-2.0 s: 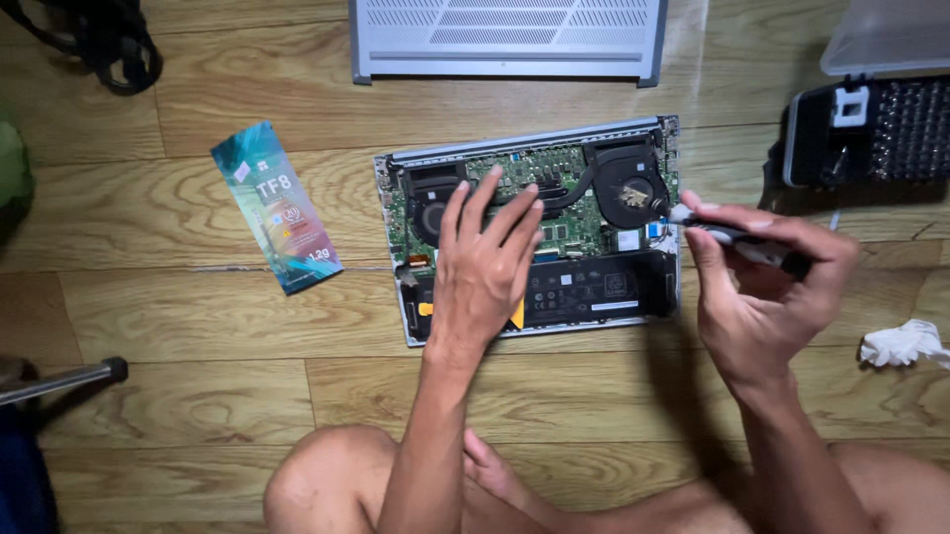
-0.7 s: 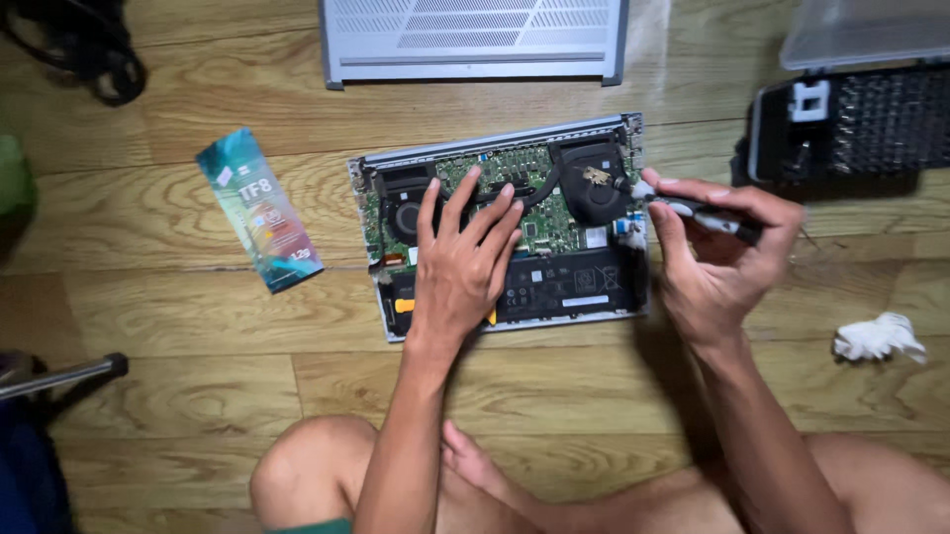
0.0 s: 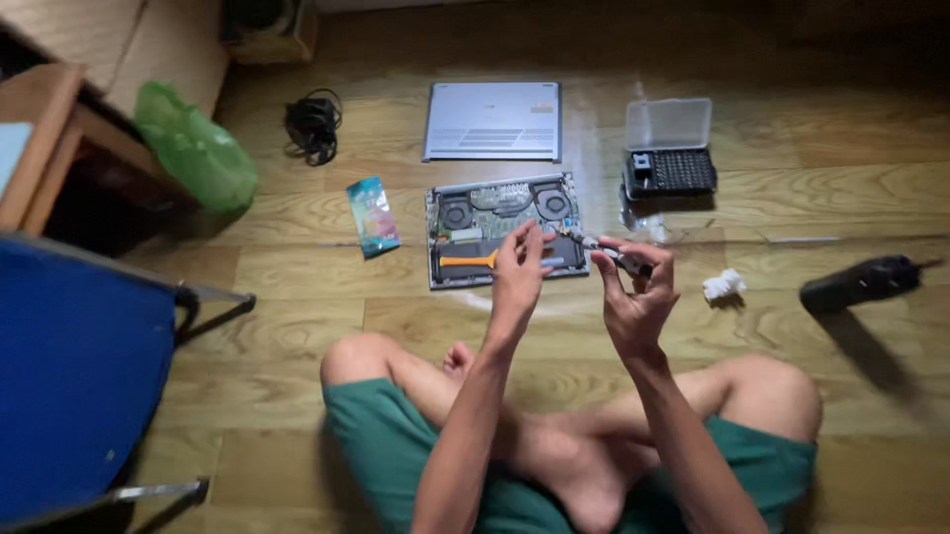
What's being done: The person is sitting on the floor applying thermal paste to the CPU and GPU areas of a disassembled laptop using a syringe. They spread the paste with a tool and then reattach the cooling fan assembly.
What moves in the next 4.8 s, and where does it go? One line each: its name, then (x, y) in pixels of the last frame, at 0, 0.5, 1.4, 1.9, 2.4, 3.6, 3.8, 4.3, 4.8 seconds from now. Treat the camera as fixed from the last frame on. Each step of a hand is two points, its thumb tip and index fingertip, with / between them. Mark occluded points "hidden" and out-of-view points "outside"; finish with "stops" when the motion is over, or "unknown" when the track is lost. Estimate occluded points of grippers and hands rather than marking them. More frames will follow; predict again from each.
black and silver screwdriver: (612, 255) (612, 254) (602, 261) (630, 234) (662, 230) (680, 181) stops
left hand: (539, 228)/(535, 221) (555, 228)/(533, 216) (555, 248)/(542, 223) (550, 228)/(548, 200) (578, 234)/(583, 222) (603, 213)/(608, 200) (604, 212)/(617, 201) (608, 217)/(617, 192) (601, 213)/(613, 190)
right hand: (591, 247)/(621, 245) (597, 250)/(620, 247) (585, 272)/(584, 257) (610, 249)/(625, 246) (638, 243)/(662, 240) (618, 226)/(625, 232) (619, 225)/(626, 230) (617, 221)/(622, 223) (617, 210)/(624, 215)

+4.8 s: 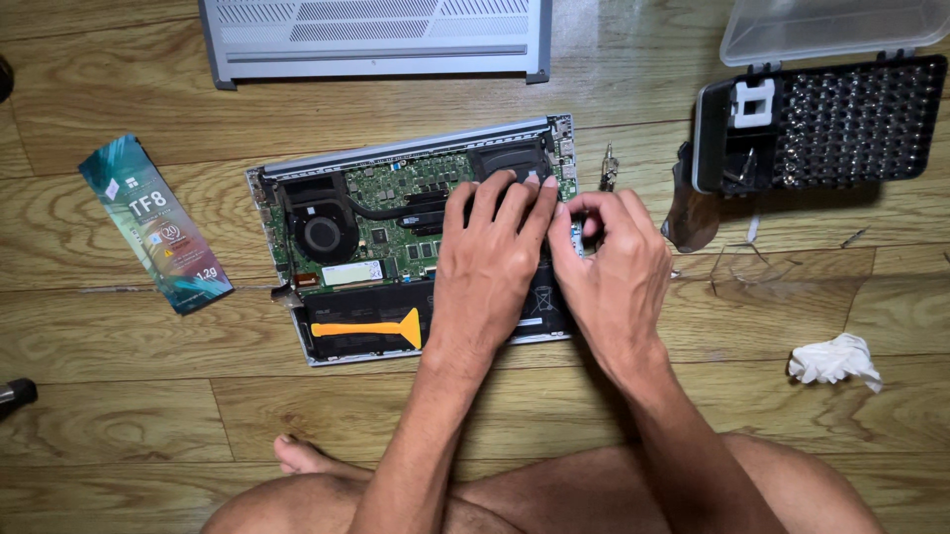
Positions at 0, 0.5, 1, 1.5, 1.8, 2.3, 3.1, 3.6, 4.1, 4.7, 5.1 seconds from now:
left hand: (539, 215)/(553, 188) (548, 215)/(555, 182) (546, 212)/(553, 176) (545, 209)/(552, 180) (546, 212)/(555, 181) (540, 212)/(554, 182) (533, 214)/(551, 179) (535, 215)/(554, 178) (527, 200)/(544, 162) (514, 197)/(552, 158) (521, 182)/(545, 160)
right hand: (562, 210)/(570, 216) (561, 210)/(567, 214) (560, 208)/(563, 208) (562, 202)/(565, 202) (563, 206)/(563, 202) (559, 199)/(554, 189) (560, 203)/(555, 185) (558, 215)/(554, 185) (556, 209)/(555, 185) (551, 206)/(553, 176) (549, 206)/(549, 172)

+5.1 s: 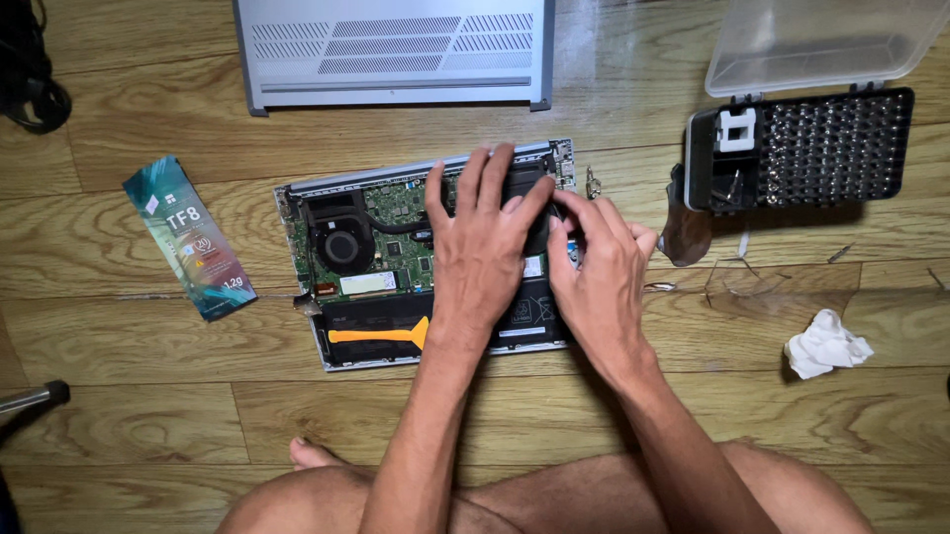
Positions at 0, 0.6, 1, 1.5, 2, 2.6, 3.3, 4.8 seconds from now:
left hand: (524, 201)/(546, 181) (523, 201)/(544, 177) (529, 204)/(551, 183) (537, 195)/(555, 168) (522, 199)/(535, 162) (529, 233)/(541, 213) (529, 226)/(549, 210) (532, 219)/(554, 198)
right hand: (550, 223)/(549, 192) (544, 222)/(547, 196) (548, 225)/(551, 197) (546, 227)/(549, 195) (540, 226)/(548, 211) (556, 235)/(553, 220) (563, 229)/(559, 218) (561, 223)/(559, 210)

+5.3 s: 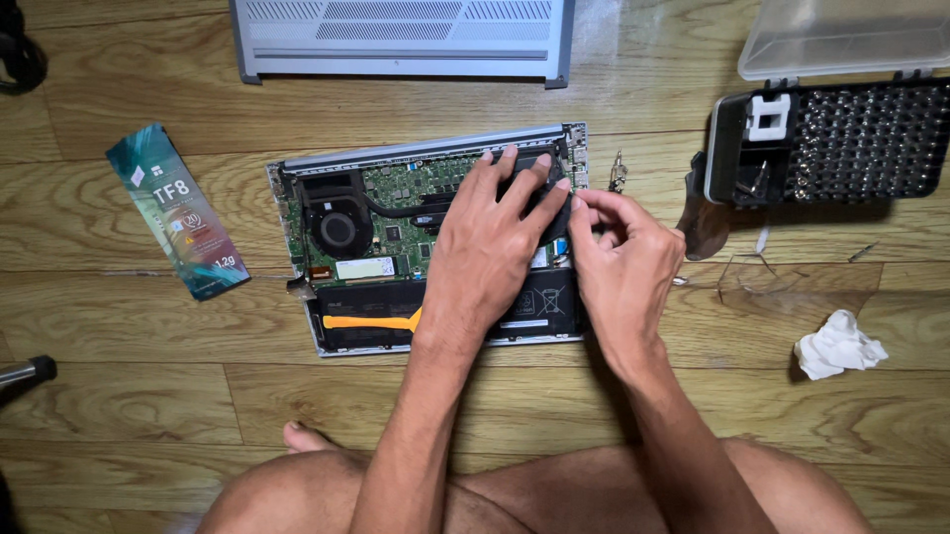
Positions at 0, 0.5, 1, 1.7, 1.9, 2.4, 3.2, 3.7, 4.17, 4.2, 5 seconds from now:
left hand: (545, 206)/(564, 188) (535, 205)/(564, 191) (538, 210)/(565, 193) (549, 212)/(562, 192) (551, 210)/(562, 188) (543, 211)/(564, 191) (550, 205)/(563, 185) (551, 192)/(558, 184) (554, 193)/(563, 190) (555, 193)/(564, 190) (552, 192)/(559, 167)
right hand: (577, 207)/(575, 191) (581, 202)/(579, 195) (582, 200)/(581, 193) (571, 220)/(572, 204) (572, 214)/(570, 201) (573, 213)/(572, 200) (571, 216)/(569, 198) (575, 215)/(573, 197) (574, 217)/(573, 195) (574, 218)/(573, 194) (561, 228)/(573, 210)

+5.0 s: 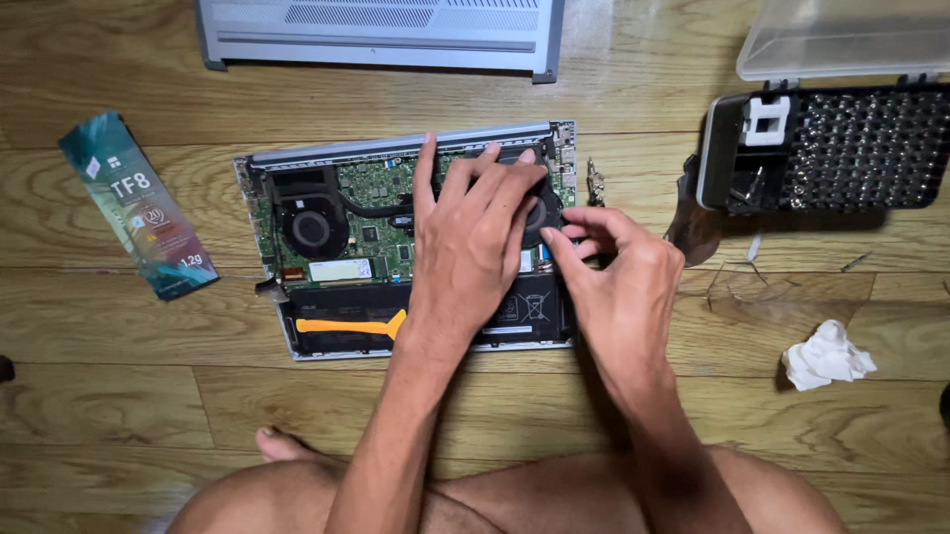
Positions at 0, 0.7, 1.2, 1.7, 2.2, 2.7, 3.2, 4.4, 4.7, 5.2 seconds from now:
left hand: (537, 195)/(545, 169) (537, 204)/(546, 191) (537, 206)/(548, 195) (534, 207)/(545, 189) (522, 211)/(541, 192) (528, 211)/(543, 191) (533, 212)/(543, 193) (530, 213)/(543, 192) stops
right hand: (547, 232)/(559, 213) (559, 228)/(565, 200) (560, 221)/(561, 202) (564, 208)/(563, 205) (569, 202)/(562, 206) (568, 200)/(563, 207) (558, 213)/(558, 205) (553, 223)/(551, 206) stops

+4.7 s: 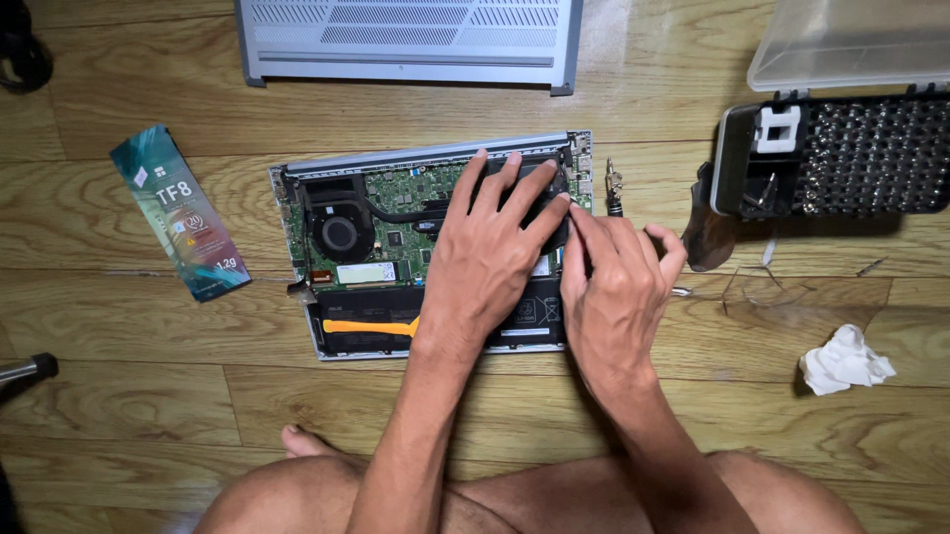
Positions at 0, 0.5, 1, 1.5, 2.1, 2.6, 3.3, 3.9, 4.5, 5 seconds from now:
right hand: (576, 226)/(573, 209) (575, 226)/(570, 213) (577, 221)/(574, 208) (576, 220)/(575, 208) (570, 230)/(580, 230) (576, 230)/(579, 234) (579, 225)/(577, 213) stops

